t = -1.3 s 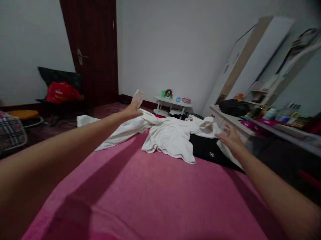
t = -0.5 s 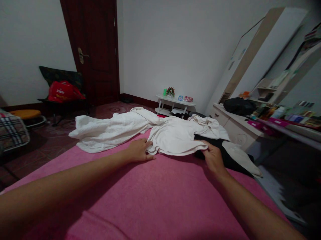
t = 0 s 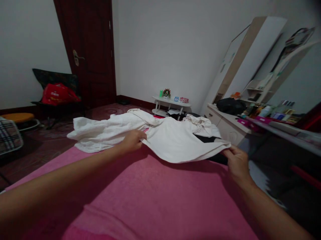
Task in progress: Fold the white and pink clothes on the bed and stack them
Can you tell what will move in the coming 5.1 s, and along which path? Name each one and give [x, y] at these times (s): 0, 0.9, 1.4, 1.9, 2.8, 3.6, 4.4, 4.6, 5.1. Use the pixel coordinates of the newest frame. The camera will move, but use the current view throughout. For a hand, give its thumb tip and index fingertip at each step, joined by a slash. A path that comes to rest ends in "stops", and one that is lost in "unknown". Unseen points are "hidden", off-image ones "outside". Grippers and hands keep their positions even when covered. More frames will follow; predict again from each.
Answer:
white long-sleeved shirt: [173, 140] [167, 186] [166, 182] [166, 173] [169, 169] [170, 168] [165, 170] [166, 171] [162, 177]
left hand: [142, 141]/[146, 143] [100, 216]/[102, 223] [170, 162]/[175, 156] [169, 141]/[169, 136] [153, 127]/[150, 128] [154, 129]/[154, 128] [156, 128]/[159, 129] [164, 135]/[166, 133] [164, 134]/[164, 132]
right hand: [220, 146]/[218, 146] outside [182, 144]/[181, 144] [175, 140]/[172, 140] [192, 138]/[194, 136] [189, 133]/[187, 131] [174, 134]/[174, 130] [169, 135]/[170, 131] [168, 135]/[170, 131]

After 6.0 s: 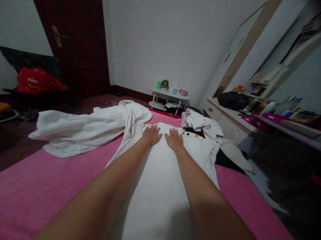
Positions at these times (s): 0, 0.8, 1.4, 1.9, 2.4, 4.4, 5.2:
white long-sleeved shirt: [160, 177] [160, 177] [160, 177] [154, 170] hidden [174, 179] [169, 170]
left hand: [162, 134]/[160, 129] [145, 153]/[146, 142] [124, 153]/[120, 155] [132, 109]/[127, 107] unknown
right hand: [166, 133]/[171, 129] [170, 149]/[178, 141] [159, 152]/[161, 154] [153, 150]/[150, 151] [153, 150]/[150, 150] [180, 138]/[177, 139] [165, 131]/[165, 130]

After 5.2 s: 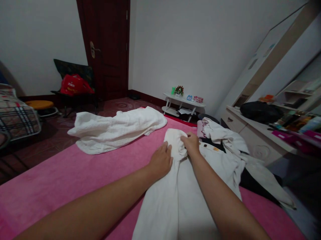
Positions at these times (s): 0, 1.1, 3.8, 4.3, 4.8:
white long-sleeved shirt: [183, 183] [193, 193] [196, 191] [194, 187] [192, 186]
left hand: [172, 158]/[172, 146] [177, 164]/[177, 151] [182, 142]/[177, 137] [178, 135]/[176, 130] [172, 137]/[175, 135]
right hand: [181, 140]/[181, 139] [204, 144]/[202, 144] outside outside outside

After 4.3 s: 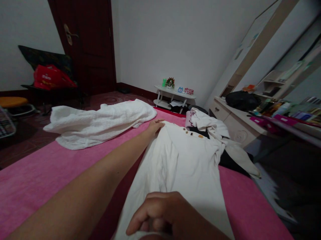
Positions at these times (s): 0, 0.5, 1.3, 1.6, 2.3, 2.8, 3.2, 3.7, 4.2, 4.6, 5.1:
white long-sleeved shirt: [178, 170] [179, 170] [180, 167] [180, 166] [180, 168] [181, 169] [178, 168] [182, 173] [179, 192] [174, 181] [170, 180]
left hand: [166, 125]/[165, 120] [161, 128]/[163, 126] [162, 126]/[166, 124] [162, 126]/[165, 126] [166, 131]/[164, 127] [179, 153]/[177, 143] [179, 154]/[178, 144] [177, 150]/[178, 143] [190, 182]/[197, 182] [165, 160]/[169, 146] [165, 127]/[162, 131]
right hand: outside/[124, 235] [131, 238]/[124, 226] [150, 181]/[144, 170] [150, 180]/[145, 170] [149, 180]/[145, 170] [202, 131]/[199, 123] [205, 133]/[206, 126] [311, 141]/[292, 134] [207, 144]/[201, 134] outside/[227, 234] outside

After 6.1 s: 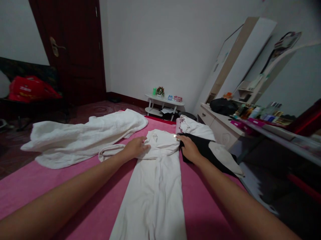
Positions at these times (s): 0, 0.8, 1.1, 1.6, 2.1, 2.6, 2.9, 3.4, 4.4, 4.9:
white long-sleeved shirt: [156, 175] [156, 173] [154, 180] [151, 210] [149, 215] [152, 194] [152, 203] [152, 198] [153, 197] [152, 202]
left hand: [149, 146]/[147, 139] [142, 147]/[142, 145] [143, 148]/[142, 144] [146, 162]/[153, 158] [125, 161]/[130, 150] [107, 155]/[106, 153] [85, 150]/[88, 148] [65, 166]/[48, 170] [49, 169]/[45, 172] unknown
right hand: [184, 148]/[176, 138] [169, 141]/[168, 133] [159, 150]/[163, 143] [164, 201]/[166, 178] unknown

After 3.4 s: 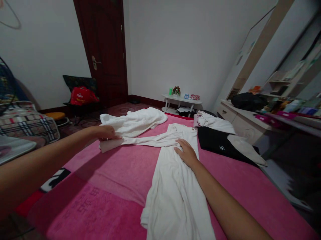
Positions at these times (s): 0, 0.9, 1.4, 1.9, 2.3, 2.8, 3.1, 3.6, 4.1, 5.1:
left hand: [121, 139]/[112, 142] [114, 140]/[111, 142] unknown
right hand: [176, 147]/[175, 141] [176, 147]/[175, 141] [176, 147]/[176, 141] [176, 147]/[176, 141] [176, 147]/[175, 141] [176, 147]/[176, 141] [176, 147]/[175, 141] [175, 147]/[175, 141] [195, 138]/[186, 140] [193, 152]/[191, 156]

